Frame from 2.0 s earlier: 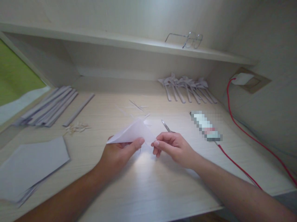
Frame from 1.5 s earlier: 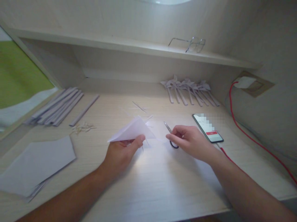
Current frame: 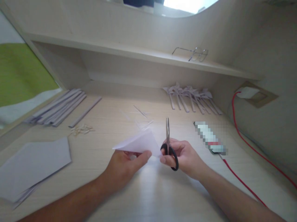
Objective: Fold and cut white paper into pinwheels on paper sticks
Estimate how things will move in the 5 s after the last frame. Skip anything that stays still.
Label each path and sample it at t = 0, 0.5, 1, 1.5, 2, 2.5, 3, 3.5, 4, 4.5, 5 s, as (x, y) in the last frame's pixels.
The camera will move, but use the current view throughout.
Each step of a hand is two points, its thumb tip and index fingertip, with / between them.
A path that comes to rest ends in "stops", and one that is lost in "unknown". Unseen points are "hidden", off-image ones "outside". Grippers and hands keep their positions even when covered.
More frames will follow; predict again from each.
folded white paper: (142, 142) (139, 144) (131, 137) (126, 131) (124, 130) (122, 128) (125, 131) (124, 129) (123, 130) stops
black-handled scissors: (168, 145) (166, 148) (163, 152) (160, 149) (161, 151) (162, 150) (162, 150) (157, 152) (155, 153) (154, 155) (154, 156)
left hand: (151, 152)/(151, 155) (150, 153)/(150, 155) (145, 145)/(142, 152) (140, 141)/(137, 148) (138, 139)/(135, 151) (139, 139)/(136, 148) (142, 142)/(140, 147) (141, 140)/(136, 151) (141, 140)/(135, 149) stops
right hand: (159, 160)/(162, 160) (156, 163)/(160, 163) (161, 168)/(161, 163) (155, 166)/(158, 165) (158, 168)/(163, 167) (157, 166)/(159, 164) (159, 165)/(160, 166) (156, 170)/(156, 168) (154, 170)/(154, 166) (153, 172)/(156, 170) (153, 172)/(157, 172)

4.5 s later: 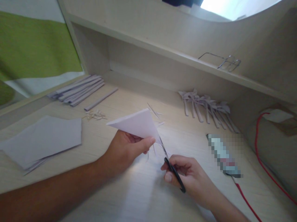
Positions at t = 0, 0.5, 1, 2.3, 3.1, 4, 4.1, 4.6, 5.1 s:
folded white paper: (139, 125) (138, 125) (138, 125) (138, 126) (141, 129) (144, 133) (144, 133) (145, 137) (147, 135)
left hand: (156, 140)/(150, 146) (155, 140)/(149, 146) (155, 140)/(149, 146) (155, 139)/(148, 148) (154, 139)/(147, 154) (157, 144)/(150, 158) (157, 143)/(150, 158) (159, 146)/(151, 159) (154, 138)/(148, 153)
right hand: (161, 176)/(162, 175) (162, 177)/(163, 177) (162, 177)/(165, 178) (160, 177)/(170, 181) (161, 180)/(171, 182) (162, 178)/(171, 182) (162, 178)/(172, 182) stops

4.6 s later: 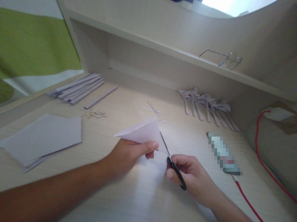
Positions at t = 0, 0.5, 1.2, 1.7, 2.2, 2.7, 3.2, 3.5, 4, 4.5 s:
folded white paper: (146, 134) (147, 133) (149, 137) (150, 139) (152, 142) (154, 144) (155, 148) (162, 170) (158, 167) (159, 169)
black-handled scissors: (169, 158) (170, 157) (171, 158) (172, 159) (172, 159) (172, 158) (173, 155) (187, 152) (184, 154) (185, 155)
left hand: (159, 144)/(151, 157) (155, 136)/(148, 151) (158, 141)/(150, 155) (158, 142)/(152, 155) (159, 146)/(152, 160) (161, 149)/(153, 164) (162, 153)/(154, 168) (168, 178)/(159, 186) (163, 149)/(152, 164) (165, 154)/(160, 166)
right hand: (162, 174)/(172, 178) (163, 175)/(173, 178) (163, 173)/(172, 177) (163, 172)/(174, 177) (162, 170)/(175, 177) (164, 169)/(175, 176) (165, 165)/(174, 174) (169, 167)/(172, 165) (167, 169)/(174, 171) (168, 171)/(175, 171)

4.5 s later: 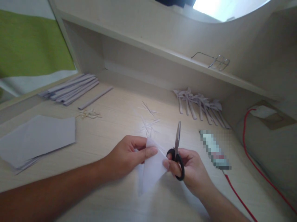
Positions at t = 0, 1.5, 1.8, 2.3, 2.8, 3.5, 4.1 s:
folded white paper: (152, 165) (151, 155) (148, 150) (146, 153) (145, 154) (145, 154) (144, 149)
black-handled scissors: (177, 151) (170, 152) (164, 155) (163, 159) (162, 160) (163, 161) (163, 157)
left hand: (158, 150)/(153, 161) (158, 145)/(156, 155) (154, 140)/(151, 151) (154, 141)/(150, 155) (154, 139)/(149, 155) (151, 134)/(144, 153) (149, 132)/(144, 148)
right hand: (161, 166)/(168, 166) (158, 163)/(165, 167) (155, 173)/(164, 174) (154, 179)/(163, 179) (153, 177)/(165, 179) (153, 173)/(166, 178) (157, 174)/(165, 178)

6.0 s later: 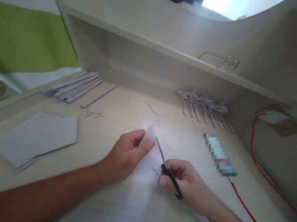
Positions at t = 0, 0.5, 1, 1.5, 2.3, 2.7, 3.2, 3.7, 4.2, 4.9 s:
folded white paper: (148, 153) (147, 154) (147, 157) (148, 161) (148, 162) (148, 163) (149, 163) (149, 165) (150, 167) (150, 170)
left hand: (157, 142)/(152, 149) (158, 141)/(154, 150) (156, 139)/(150, 154) (157, 142)/(150, 158) (154, 138)/(150, 149) (155, 141)/(151, 152) (155, 142)/(153, 152) (156, 143)/(152, 155) (157, 145)/(153, 157) (159, 150)/(151, 163)

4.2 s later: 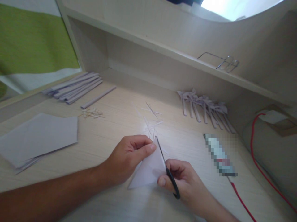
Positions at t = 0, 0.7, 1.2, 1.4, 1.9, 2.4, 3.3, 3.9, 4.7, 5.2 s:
folded white paper: (150, 167) (151, 171) (154, 160) (159, 155) (165, 139) (166, 144) (160, 158) (163, 165) (160, 163) (160, 167)
black-handled scissors: (167, 167) (166, 167) (182, 143) (178, 145) hidden hidden (178, 142) stops
left hand: (157, 145)/(153, 157) (159, 150)/(151, 163) (157, 142)/(151, 154) (154, 139)/(149, 150) (155, 139)/(153, 143) (156, 143)/(157, 143) (152, 149)/(156, 147) (156, 160)/(163, 147) (158, 156)/(159, 154) (156, 156)/(161, 157)
right hand: (156, 181)/(169, 184) (156, 180)/(169, 184) (175, 153)/(180, 156) (181, 150)/(183, 150) (176, 155)/(177, 142) (172, 160)/(172, 148) (165, 170)/(164, 155) (165, 163)/(174, 139) (167, 164)/(164, 157) (169, 161)/(165, 155)

